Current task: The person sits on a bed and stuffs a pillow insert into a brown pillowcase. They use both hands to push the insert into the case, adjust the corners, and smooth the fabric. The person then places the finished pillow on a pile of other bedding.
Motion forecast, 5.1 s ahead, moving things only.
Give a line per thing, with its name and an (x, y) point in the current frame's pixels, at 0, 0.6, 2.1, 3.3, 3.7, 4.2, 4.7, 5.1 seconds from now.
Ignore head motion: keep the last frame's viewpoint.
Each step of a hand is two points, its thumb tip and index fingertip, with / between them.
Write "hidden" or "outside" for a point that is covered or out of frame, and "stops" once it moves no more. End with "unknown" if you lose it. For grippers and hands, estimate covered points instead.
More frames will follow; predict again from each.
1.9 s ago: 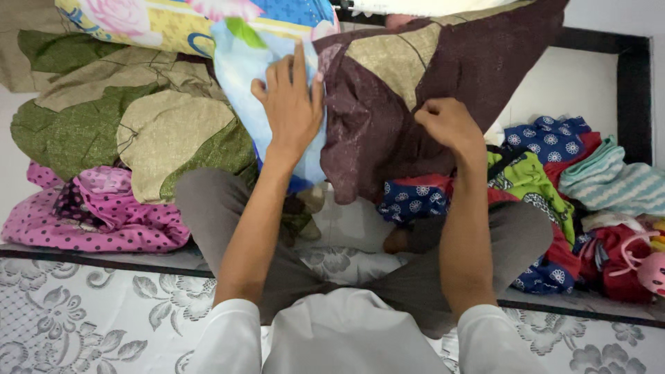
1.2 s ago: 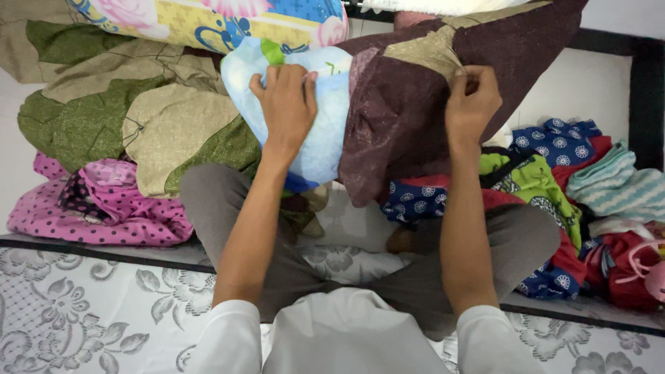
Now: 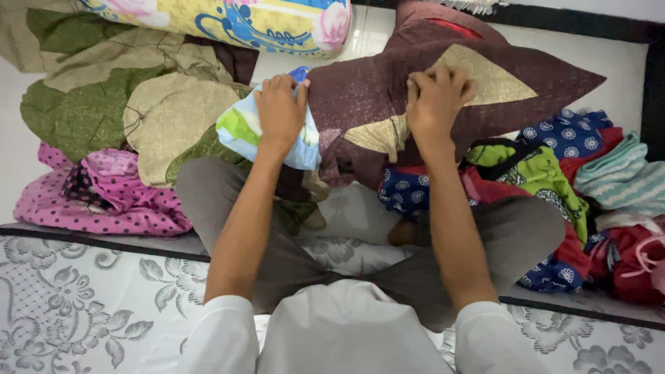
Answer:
blue floral pillow: (283, 123) (294, 117) (282, 90) (306, 52) (301, 64) (311, 62) (316, 66) (314, 89)
brown pillowcase with leaf patches: (436, 104) (445, 102) (454, 75) (461, 91) (434, 98) (426, 79) (433, 84) (450, 97)
left hand: (306, 82)/(294, 89) (302, 76)/(291, 90) (294, 81)/(296, 77) (332, 86)/(322, 81) (346, 45)/(341, 44) (329, 120)/(336, 91) (352, 119)/(357, 100) (345, 114)/(342, 97)
right hand: (409, 84)/(412, 79) (483, 71)/(492, 60) (476, 77)/(475, 76) (496, 56)/(498, 63) (445, 65)/(451, 52) (376, 129)/(392, 99) (401, 109)/(400, 106) (430, 77)/(429, 74)

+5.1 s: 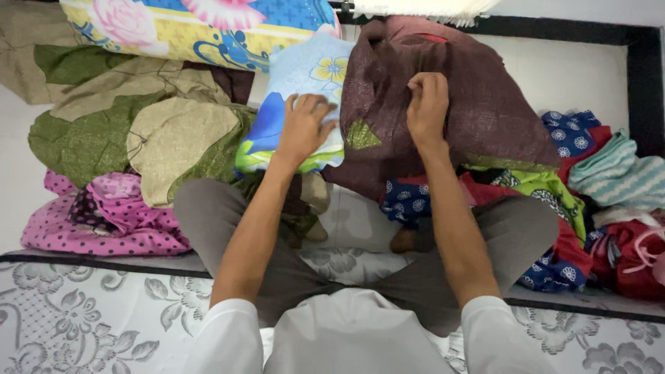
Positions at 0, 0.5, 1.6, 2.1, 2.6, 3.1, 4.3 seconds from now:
blue floral pillow: (303, 102) (306, 111) (290, 117) (295, 109) (263, 101) (262, 103) (273, 85)
brown pillowcase with leaf patches: (436, 104) (436, 96) (445, 88) (445, 91) (444, 98) (416, 101) (414, 90)
left hand: (335, 125)/(332, 108) (321, 98)/(318, 96) (298, 91)/(295, 96) (333, 115)/(323, 86) (308, 86)/(313, 69) (312, 55)/(313, 45) (300, 87)/(295, 84)
right hand: (416, 85)/(415, 83) (436, 81)/(437, 80) (424, 79)/(423, 79) (431, 71)/(436, 74) (429, 74)/(439, 66) (386, 95)/(410, 79) (399, 119)/(422, 118)

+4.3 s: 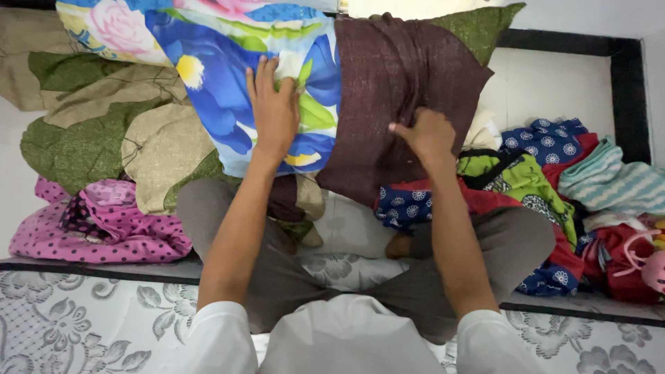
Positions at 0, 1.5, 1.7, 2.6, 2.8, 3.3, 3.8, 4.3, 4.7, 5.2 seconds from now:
blue floral pillow: (270, 88) (285, 88) (283, 95) (247, 120) (253, 123) (272, 101) (264, 80) (265, 86) (261, 111) (260, 108)
brown pillowcase with leaf patches: (410, 93) (418, 108) (414, 110) (376, 113) (378, 118) (390, 103) (397, 93) (401, 99) (408, 95) (417, 94)
left hand: (297, 90)/(292, 88) (338, 138)/(336, 127) (339, 136)/(335, 132) (316, 100)/(310, 99) (313, 124)/(302, 109) (294, 132)/(286, 119) (255, 103)/(252, 99) (267, 103)/(261, 99) (259, 89)/(252, 88) (324, 124)/(305, 92)
right hand: (395, 122)/(418, 121) (442, 90)/(430, 84) (439, 89)/(426, 81) (381, 110)/(388, 106) (393, 103)/(399, 103) (422, 87)/(425, 90) (440, 76)/(435, 66) (430, 84)/(437, 64) (378, 132)/(378, 96) (398, 98)/(400, 94)

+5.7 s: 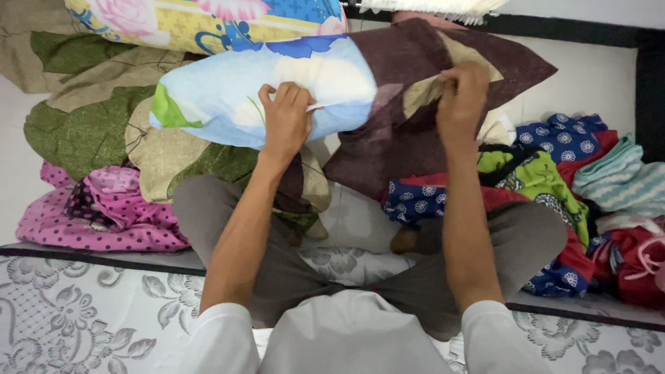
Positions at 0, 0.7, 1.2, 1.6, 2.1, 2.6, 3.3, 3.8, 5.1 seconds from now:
blue floral pillow: (275, 91) (267, 94) (263, 103) (249, 96) (258, 99) (261, 100) (261, 98) (267, 98) (278, 139)
brown pillowcase with leaf patches: (442, 81) (417, 85) (409, 87) (404, 98) (418, 92) (425, 89) (423, 92) (438, 86) (406, 144)
left hand: (313, 110)/(311, 104) (310, 101)/(312, 87) (322, 112)/(324, 108) (296, 116)/(297, 109) (322, 110)/(323, 103) (332, 110)/(332, 104) (338, 102)/(338, 97) (339, 104)/(340, 98) (333, 114)/(333, 110)
right hand: (444, 83)/(444, 79) (428, 91)/(431, 70) (442, 89)/(440, 87) (510, 79)/(515, 79) (382, 108)/(395, 79) (406, 98)/(404, 98) (395, 99)/(393, 92) (442, 83)/(443, 79) (412, 114)/(416, 111)

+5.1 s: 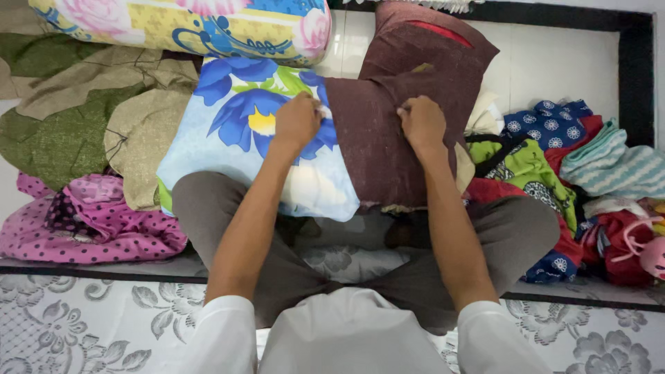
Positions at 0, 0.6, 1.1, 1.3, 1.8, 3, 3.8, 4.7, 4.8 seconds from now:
blue floral pillow: (265, 140) (271, 117) (269, 116) (268, 116) (253, 96) (235, 88) (230, 120) (222, 113) (221, 110)
brown pillowcase with leaf patches: (395, 140) (416, 109) (411, 118) (409, 118) (419, 97) (454, 85) (426, 101) (416, 106) (415, 105)
left hand: (320, 113)/(319, 109) (301, 97)/(301, 96) (331, 160)/(326, 154) (331, 152)/(328, 148) (329, 71)/(317, 42) (304, 64)/(304, 56) (329, 102)/(321, 74) (301, 70)/(297, 67) (299, 66)/(295, 62)
right hand: (400, 110)/(404, 106) (450, 86)/(450, 86) (397, 96)/(405, 84) (399, 94)/(399, 90) (422, 89)/(419, 86) (478, 71)/(480, 71) (397, 91)/(410, 76) (410, 99)/(431, 72) (402, 105)/(421, 81)

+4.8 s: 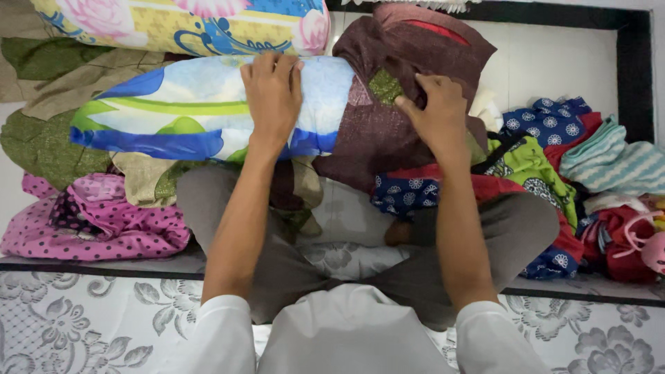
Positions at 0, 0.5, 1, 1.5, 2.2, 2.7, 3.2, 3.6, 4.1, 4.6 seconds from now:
blue floral pillow: (223, 109) (229, 110) (235, 104) (237, 77) (241, 81) (260, 83) (261, 90) (266, 117) (259, 108) (259, 108)
brown pillowcase with leaf patches: (416, 104) (415, 94) (431, 92) (380, 104) (393, 103) (439, 107) (435, 91) (443, 83) (431, 78) (324, 39)
left hand: (300, 66)/(296, 62) (315, 118)/(301, 89) (306, 98)/(290, 80) (289, 91)/(286, 59) (295, 86)/(296, 85) (276, 80)/(276, 79) (313, 102)/(312, 82) (354, 131)/(358, 121) (386, 76)/(393, 47) outside
right hand: (403, 104)/(421, 79) (439, 76)/(445, 75) (466, 80)/(470, 80) (382, 129)/(399, 73) (446, 92)/(441, 71) (491, 82)/(494, 72) (481, 57)/(487, 42) (495, 36)/(500, 22) (483, 39)/(487, 26) (351, 139)/(355, 123)

